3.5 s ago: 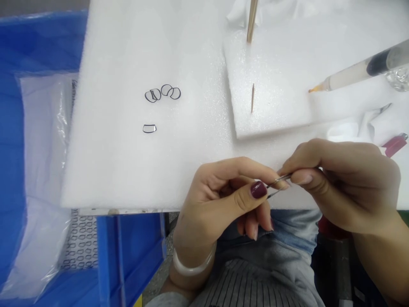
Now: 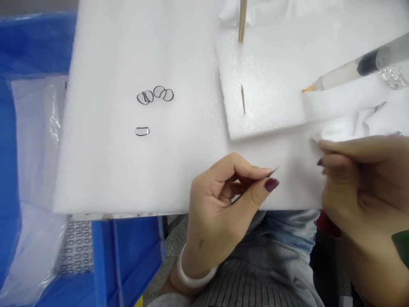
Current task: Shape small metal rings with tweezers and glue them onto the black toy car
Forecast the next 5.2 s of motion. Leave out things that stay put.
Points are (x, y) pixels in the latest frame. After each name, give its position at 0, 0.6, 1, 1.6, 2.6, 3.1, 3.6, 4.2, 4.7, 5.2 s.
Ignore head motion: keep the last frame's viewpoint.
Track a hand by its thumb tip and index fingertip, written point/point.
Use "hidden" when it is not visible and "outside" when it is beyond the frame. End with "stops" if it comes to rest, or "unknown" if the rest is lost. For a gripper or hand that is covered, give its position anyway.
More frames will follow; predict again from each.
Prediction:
black tweezers with yellow band: (239, 198) (247, 197) (251, 198) (250, 206) (249, 207) (248, 207) (273, 214) hidden hidden (333, 259)
silver and black tweezers: (327, 151) hidden hidden (312, 180) (301, 183) (338, 169) (328, 162) (291, 153) (287, 148) (319, 147)
left hand: (279, 175)/(272, 183) (276, 184)/(290, 185) (272, 181)/(286, 184) (285, 194)/(290, 193) (287, 199)/(293, 192) (285, 195)/(289, 194) (294, 212)/(274, 216) unknown

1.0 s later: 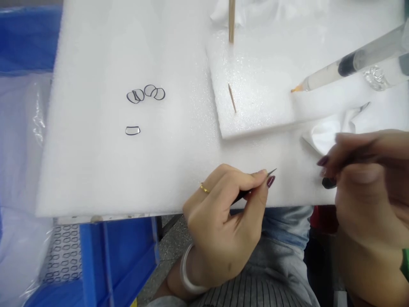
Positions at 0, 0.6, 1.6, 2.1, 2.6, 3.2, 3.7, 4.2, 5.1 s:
black tweezers with yellow band: (242, 195) (240, 203) (239, 204) (238, 204) (258, 208) hidden hidden (317, 250) outside
silver and black tweezers: hidden (300, 177) (291, 180) (324, 166) (315, 159) (282, 152) (278, 146) (308, 145) (308, 145)
left hand: (262, 179)/(274, 181) (274, 191)/(278, 189) (276, 195)/(281, 188) (274, 192)/(277, 189) (276, 205)/(260, 210) (246, 203)/(243, 211) (251, 199)/(248, 208) unknown

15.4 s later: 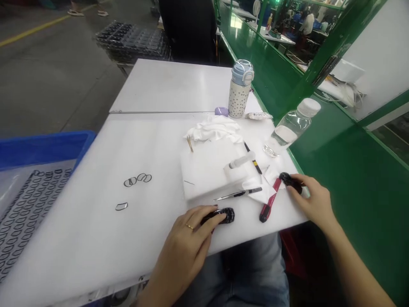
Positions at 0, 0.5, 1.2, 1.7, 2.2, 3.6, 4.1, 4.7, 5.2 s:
black toy car: (219, 217) (219, 225) (227, 243) (226, 241) (228, 243) (214, 227) (214, 227) (216, 230) (219, 228)
glue syringe with orange tip: (240, 161) (240, 161) (234, 177) (268, 226) (267, 224) (277, 267) (278, 269) (280, 272) (289, 262)
left hand: (207, 226)/(226, 215) (217, 244)/(220, 221) (228, 252)/(225, 227) (231, 252)/(221, 222) (238, 254)/(226, 219) unknown
right hand: (294, 187)/(295, 178) (259, 188)/(259, 183) (210, 189)/(210, 198) (254, 236)/(247, 231) (255, 235)/(266, 247) (252, 249)/(265, 264) (321, 238)/(315, 246) (252, 260)/(257, 275) (262, 241)/(265, 259)

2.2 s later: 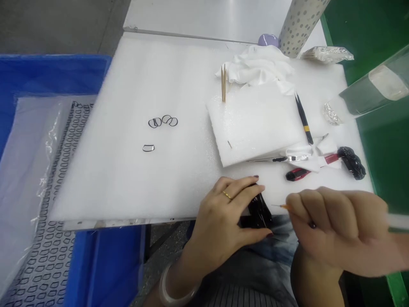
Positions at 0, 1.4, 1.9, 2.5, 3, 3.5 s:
black toy car: (259, 211) (249, 192) (249, 192) (250, 195) (253, 194) (255, 195)
glue syringe with orange tip: (358, 217) (350, 269) (351, 272) (354, 277) (369, 269) (336, 246)
right hand: (369, 240)/(340, 242) (310, 236)/(316, 252) outside/(396, 254) (310, 248)/(305, 259) (323, 229)/(319, 248) (303, 216)/(307, 240)

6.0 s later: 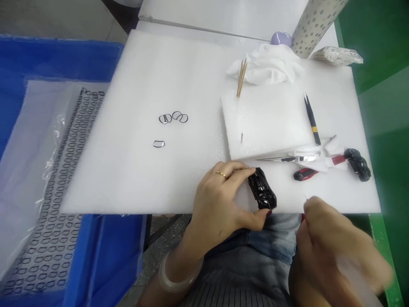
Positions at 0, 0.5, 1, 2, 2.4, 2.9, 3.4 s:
black toy car: (262, 189) (266, 188) (264, 188) (264, 189) (261, 186) (264, 189) (278, 187)
glue syringe with orange tip: (348, 269) (352, 268) (355, 267) (387, 133) (320, 125) stops
small white cloth: (318, 157) (318, 157) (318, 157) (318, 157) (318, 157) (316, 158) (365, 229)
left hand: (261, 204)/(254, 170) (272, 201)/(254, 171) (270, 201)/(253, 170) (261, 201)/(254, 172) (250, 192)/(258, 172) (248, 192)/(257, 187) (317, 232)/(320, 213)

